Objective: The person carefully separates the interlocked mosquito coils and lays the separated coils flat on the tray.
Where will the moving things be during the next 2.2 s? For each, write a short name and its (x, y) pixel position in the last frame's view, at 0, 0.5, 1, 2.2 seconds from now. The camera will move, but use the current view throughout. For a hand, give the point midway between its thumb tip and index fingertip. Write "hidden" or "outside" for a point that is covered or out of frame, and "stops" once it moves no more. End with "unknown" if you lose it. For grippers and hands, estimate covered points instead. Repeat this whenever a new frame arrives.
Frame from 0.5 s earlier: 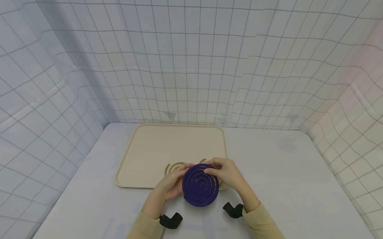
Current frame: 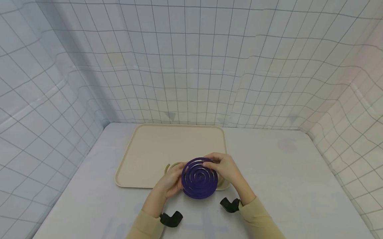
purple interlocked mosquito coils: (199, 178) (198, 177) (195, 172) (195, 158)
left hand: (187, 166) (184, 167) (180, 163) (175, 158)
right hand: (197, 162) (199, 164) (204, 170) (204, 161)

